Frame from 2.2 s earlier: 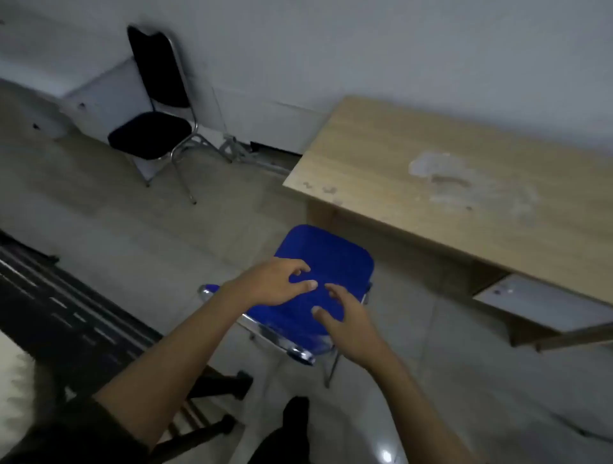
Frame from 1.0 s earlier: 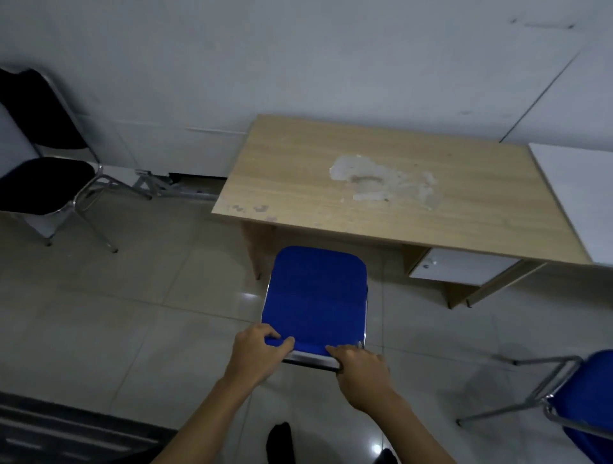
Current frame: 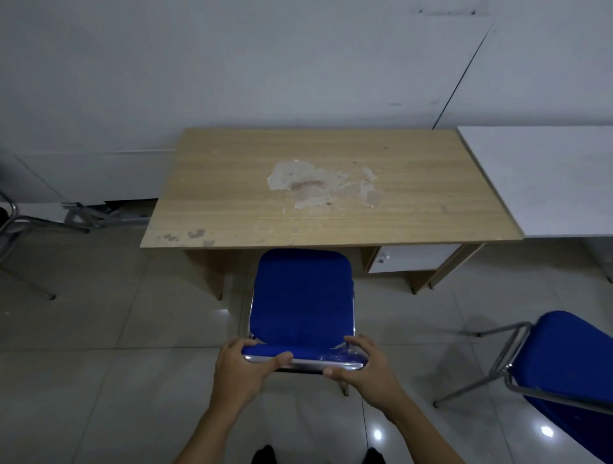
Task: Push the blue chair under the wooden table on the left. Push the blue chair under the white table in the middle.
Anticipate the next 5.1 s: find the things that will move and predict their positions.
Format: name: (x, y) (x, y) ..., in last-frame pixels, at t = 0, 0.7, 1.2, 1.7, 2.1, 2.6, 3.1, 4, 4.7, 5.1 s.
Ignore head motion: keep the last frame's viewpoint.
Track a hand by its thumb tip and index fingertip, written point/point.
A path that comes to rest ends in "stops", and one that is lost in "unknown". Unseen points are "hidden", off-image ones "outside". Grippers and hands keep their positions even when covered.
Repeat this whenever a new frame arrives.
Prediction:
blue chair with chrome frame: (303, 308) (294, 272) (290, 268) (333, 264) stops
blue chair with chrome frame: (569, 371) (569, 371) (569, 371) (569, 371) (569, 371) outside outside outside outside outside
left hand: (291, 354)/(260, 345) (281, 256)/(256, 265) (281, 235)/(260, 250) (382, 287)/(359, 279) outside/(605, 375) outside outside outside outside outside
right hand: (325, 373)/(343, 338) (311, 270)/(325, 254) (312, 247)/(328, 231) (423, 308)/(434, 297) outside outside outside outside outside outside

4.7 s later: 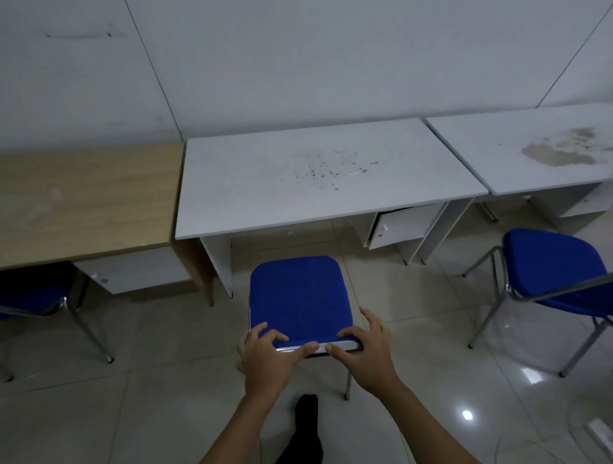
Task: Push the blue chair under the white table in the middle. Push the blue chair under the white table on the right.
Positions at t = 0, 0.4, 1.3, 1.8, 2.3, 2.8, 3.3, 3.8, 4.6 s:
blue chair with chrome frame: (301, 305) (297, 251) (303, 212) (317, 211) (285, 258) stops
blue chair with chrome frame: (557, 272) (557, 272) (557, 272) (557, 272) (557, 272) (557, 272) (563, 275) (557, 261) (537, 236)
left hand: (317, 345)/(289, 341) (310, 281)/(287, 285) (303, 206)/(285, 217) (315, 209)/(304, 213) (477, 235)/(475, 234) outside outside outside outside
right hand: (327, 348)/(337, 341) (321, 286)/(329, 280) (312, 210)/(318, 210) (332, 213)/(336, 203) (494, 224)/(490, 214) outside outside outside outside

